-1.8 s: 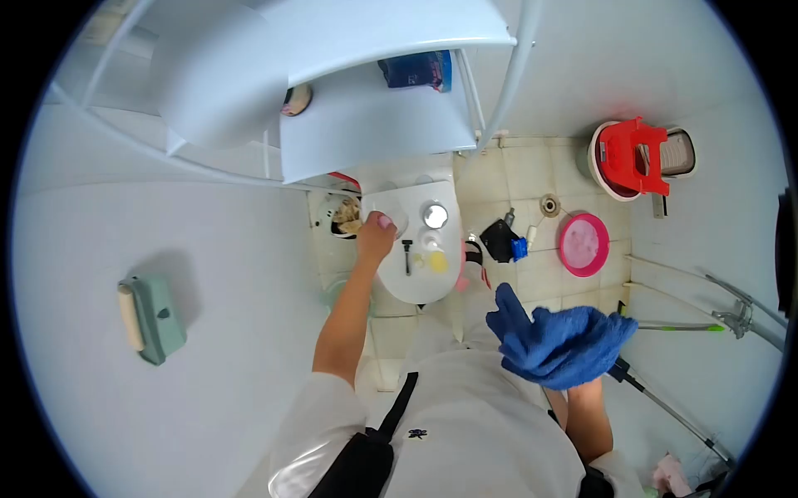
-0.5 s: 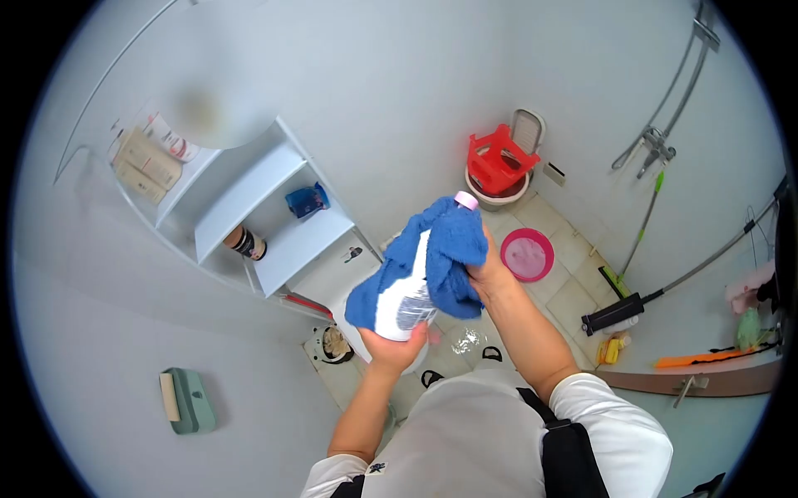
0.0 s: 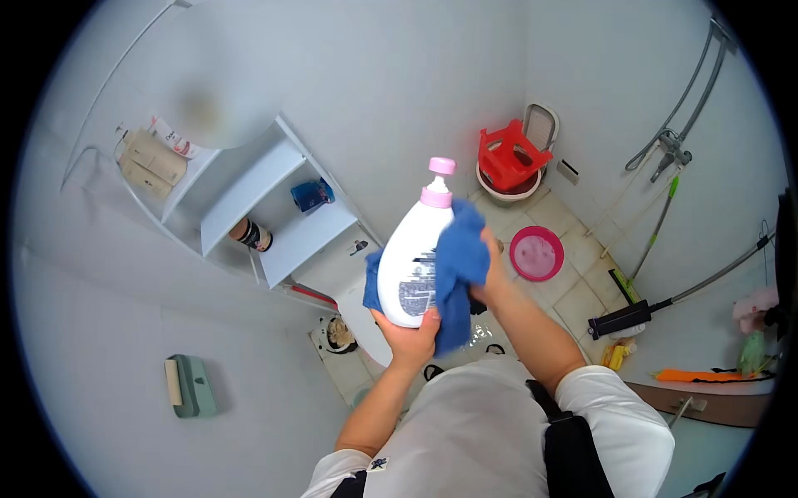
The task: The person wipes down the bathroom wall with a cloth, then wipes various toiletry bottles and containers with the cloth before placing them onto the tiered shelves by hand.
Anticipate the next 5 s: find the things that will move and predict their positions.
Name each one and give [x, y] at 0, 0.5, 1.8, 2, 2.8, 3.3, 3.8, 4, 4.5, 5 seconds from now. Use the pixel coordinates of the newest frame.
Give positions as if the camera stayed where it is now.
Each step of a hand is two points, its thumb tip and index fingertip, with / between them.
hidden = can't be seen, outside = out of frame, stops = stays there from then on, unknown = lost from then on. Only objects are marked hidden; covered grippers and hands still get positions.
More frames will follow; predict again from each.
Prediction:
blue cloth: [460, 264] [421, 261] [394, 262] [424, 255] [403, 251] [451, 287] [384, 297] [400, 317] [455, 328] [428, 292]
large Dove bottle with pink pump: [415, 255] [400, 259] [349, 237] [362, 254] [356, 274] [344, 291] [351, 282] [373, 284] [417, 343] [389, 335]
left hand: [433, 308]/[381, 282] [426, 299]/[404, 278] [360, 271]/[347, 244] [367, 290]/[346, 259] [370, 291]/[363, 299] [282, 275]/[286, 275] [337, 251]/[338, 251] [367, 256]/[366, 250] [375, 327]/[406, 315] [365, 318]/[392, 306]
right hand: [450, 232]/[445, 211] [405, 252]/[409, 219] [374, 275]/[381, 231] [406, 257]/[403, 232] [396, 253]/[380, 253] [479, 244]/[446, 238] [375, 275]/[375, 220] [378, 304]/[377, 254] [404, 295]/[393, 282] [451, 273]/[417, 273]

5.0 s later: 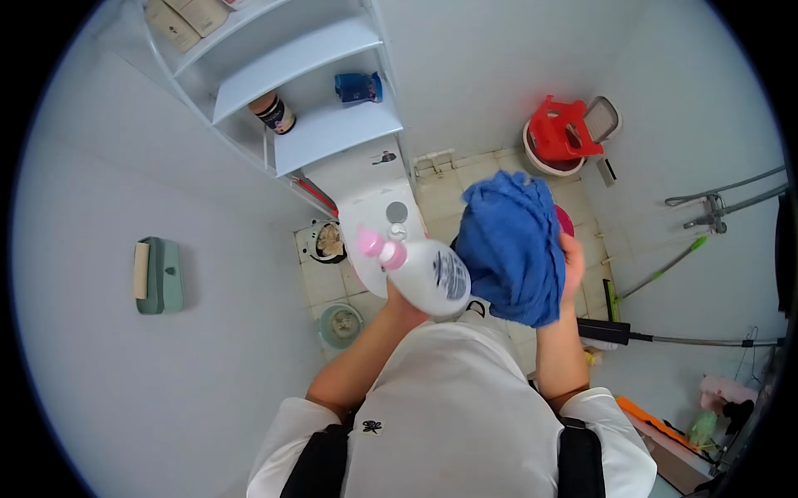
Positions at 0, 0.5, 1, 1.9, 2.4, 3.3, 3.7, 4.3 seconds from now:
blue cloth: [511, 247] [508, 220] [503, 228] [380, 222] [374, 194] [434, 122] [438, 127] [472, 157]
large Dove bottle with pink pump: [426, 274] [467, 230] [475, 236] [314, 194] [312, 145] outside outside hidden
left hand: [404, 246]/[440, 242] [442, 253]/[472, 242] [465, 264]/[426, 236] [345, 239]/[328, 216] [339, 185]/[337, 170] outside outside [384, 227]/[377, 215]
right hand: [546, 237]/[505, 220] [515, 242]/[498, 186] [508, 213]/[518, 175] [370, 211]/[385, 186] [378, 184]/[378, 179] [442, 120]/[431, 110] [453, 129]/[442, 119] [482, 137]/[482, 137]

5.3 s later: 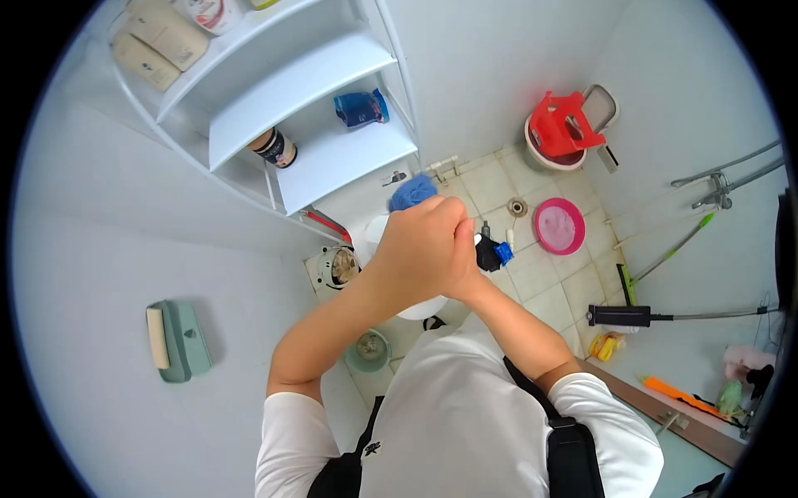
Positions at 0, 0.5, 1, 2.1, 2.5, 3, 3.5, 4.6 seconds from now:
blue cloth: [413, 193] [551, 252] [603, 277] [578, 259] [545, 359] [538, 295] [464, 227] [479, 224]
white pump bottle: [449, 261] [495, 276] [541, 273] [534, 244] [543, 300] [541, 271] [443, 284] [269, 60]
left hand: [461, 225]/[454, 227] [493, 297]/[504, 260] [559, 317]/[541, 268] [554, 309]/[534, 275] [545, 240]/[549, 239] [539, 276]/[539, 277] [352, 261]/[382, 278] [200, 27]/[216, 37]
right hand: [414, 255]/[420, 220] [559, 244]/[539, 214] [607, 265]/[580, 230] [564, 274]/[547, 226] [589, 292]/[524, 267] [565, 242]/[528, 234] [515, 229]/[458, 234] [500, 173]/[471, 190]

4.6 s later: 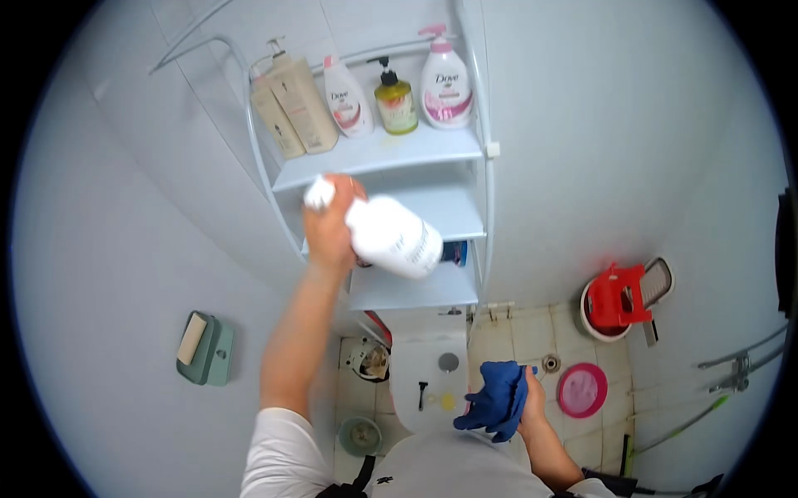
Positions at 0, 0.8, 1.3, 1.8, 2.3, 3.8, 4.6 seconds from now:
blue cloth: [496, 400] [540, 368] [531, 373] [541, 376] [533, 375] [480, 459] [567, 453]
white pump bottle: [390, 234] [439, 212] [420, 187] [368, 130] [384, 125] hidden hidden
small clear bottle with white cap: [435, 398] [435, 398] [435, 398] [435, 398] [435, 398] [435, 398] [548, 433]
left hand: [344, 179]/[355, 193] [456, 173]/[448, 180] [432, 118]/[432, 129] [392, 75]/[382, 82] [422, 131]/[384, 98] [444, 399]/[435, 389] [543, 439]/[554, 411]
right hand: [529, 366]/[503, 371] [565, 342]/[545, 346] [560, 347]/[539, 351] [570, 349]/[551, 352] [560, 348]/[541, 352] [478, 457]/[485, 449] [531, 451]/[559, 417]

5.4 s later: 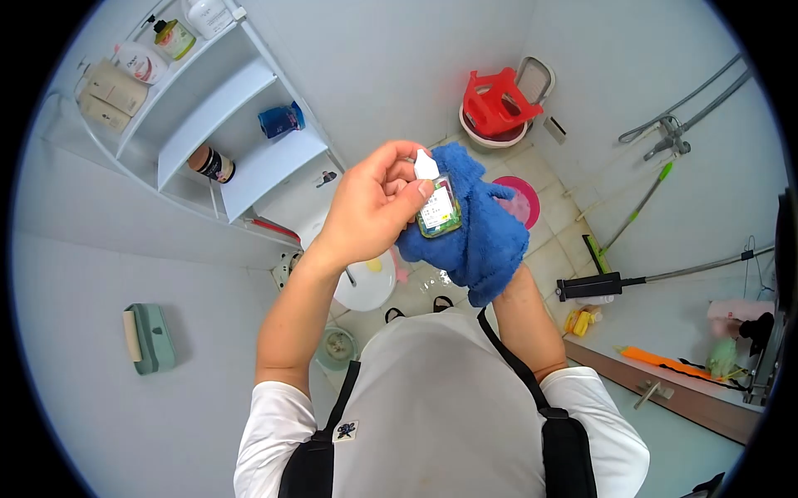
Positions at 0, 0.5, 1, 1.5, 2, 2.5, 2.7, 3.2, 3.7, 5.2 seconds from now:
blue cloth: [480, 237] [429, 224] [449, 234] [469, 240] [422, 249] [408, 248] [395, 250] [389, 236] [420, 263] [421, 276]
small clear bottle with white cap: [435, 202] [416, 195] [422, 235] [452, 255] [379, 213] [244, 156] [246, 160] [225, 183] stops
black razor: [349, 276] [349, 276] [349, 276] [349, 276] [349, 276] [349, 276] [349, 276] [349, 276] [346, 268] [245, 186]
left hand: [428, 184]/[428, 161] [409, 205]/[413, 187] [423, 250]/[419, 229] [456, 266]/[445, 240] [362, 205]/[358, 189] [242, 153]/[233, 149] [242, 160]/[235, 155] [228, 182]/[216, 176] [352, 274]/[343, 275] [362, 229]/[349, 211]
right hand: [405, 220]/[421, 189] [422, 212]/[423, 186] [445, 232]/[435, 222] [476, 235]/[451, 231] [443, 225]/[418, 222] [436, 226]/[412, 227] [434, 227]/[411, 228] [423, 214]/[400, 212] [423, 260]/[430, 242] [416, 270]/[423, 268]

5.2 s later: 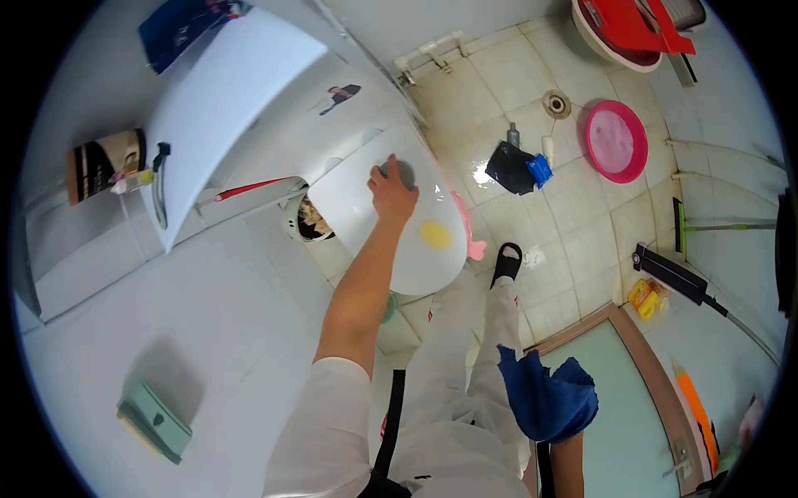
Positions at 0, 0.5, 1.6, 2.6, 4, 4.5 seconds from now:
blue cloth: [549, 396] [579, 399] hidden hidden outside outside
white jar with grey lid: [398, 174] [395, 242] hidden outside [174, 414] [143, 93]
left hand: [417, 192]/[390, 157] [395, 268]/[384, 209] unknown
right hand: [542, 374]/[555, 376] [564, 373]/[572, 374] unknown

